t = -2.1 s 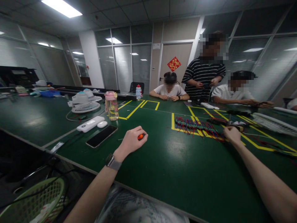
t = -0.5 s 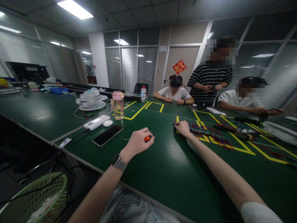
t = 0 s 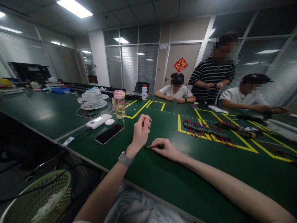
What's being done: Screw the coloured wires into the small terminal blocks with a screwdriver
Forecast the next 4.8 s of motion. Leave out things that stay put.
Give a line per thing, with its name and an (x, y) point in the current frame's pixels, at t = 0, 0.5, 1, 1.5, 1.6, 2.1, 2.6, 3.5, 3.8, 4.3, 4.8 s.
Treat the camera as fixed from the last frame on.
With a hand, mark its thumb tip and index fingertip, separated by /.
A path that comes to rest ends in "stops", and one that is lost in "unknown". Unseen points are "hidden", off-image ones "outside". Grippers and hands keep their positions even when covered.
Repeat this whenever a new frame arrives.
orange and black screwdriver: (144, 126) (152, 130) (154, 132) (157, 134) (158, 136) (160, 134) (157, 133) (157, 135) (156, 134) (157, 134) (154, 135)
small green terminal block with coloured wires: (150, 147) (154, 155) stops
left hand: (149, 118)/(151, 122) (151, 119)/(153, 126) (154, 121)/(155, 127) (159, 123)/(162, 129) (161, 123)/(165, 126) (165, 124)/(171, 121) (159, 123)/(163, 119) (158, 125)/(163, 122) (156, 123)/(162, 122) (157, 124)/(163, 120) (159, 126)/(160, 122)
right hand: (153, 149)/(150, 149) (156, 158)/(154, 155) (156, 158)/(154, 154) (156, 158)/(154, 155) (156, 158)/(154, 155) (156, 157)/(155, 155) stops

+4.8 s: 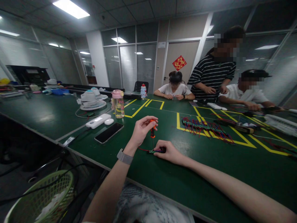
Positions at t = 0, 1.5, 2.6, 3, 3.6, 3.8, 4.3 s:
orange and black screwdriver: (152, 132) (152, 130) hidden hidden (159, 134) (159, 132) (155, 131)
left hand: (156, 123)/(158, 120) (152, 119)/(158, 117) (164, 127)/(166, 124) (168, 129)/(169, 128) (168, 125)/(170, 124) (164, 123)/(170, 120) (159, 122)/(162, 115)

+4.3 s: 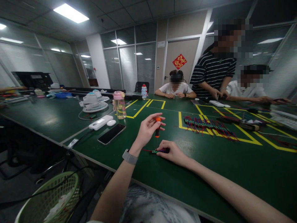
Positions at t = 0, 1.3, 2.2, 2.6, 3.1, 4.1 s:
left hand: (161, 122)/(163, 114) (161, 123)/(163, 117) (161, 124)/(162, 120) (162, 125)/(163, 121) (158, 121)/(163, 116) (160, 122)/(161, 117)

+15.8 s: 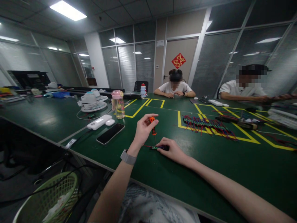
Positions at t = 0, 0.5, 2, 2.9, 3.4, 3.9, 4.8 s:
left hand: (158, 121)/(158, 115) (157, 120)/(159, 115) (157, 121)/(157, 115) (164, 118)/(162, 119) (161, 120)/(159, 117) (163, 124)/(161, 119) (165, 127)/(164, 119)

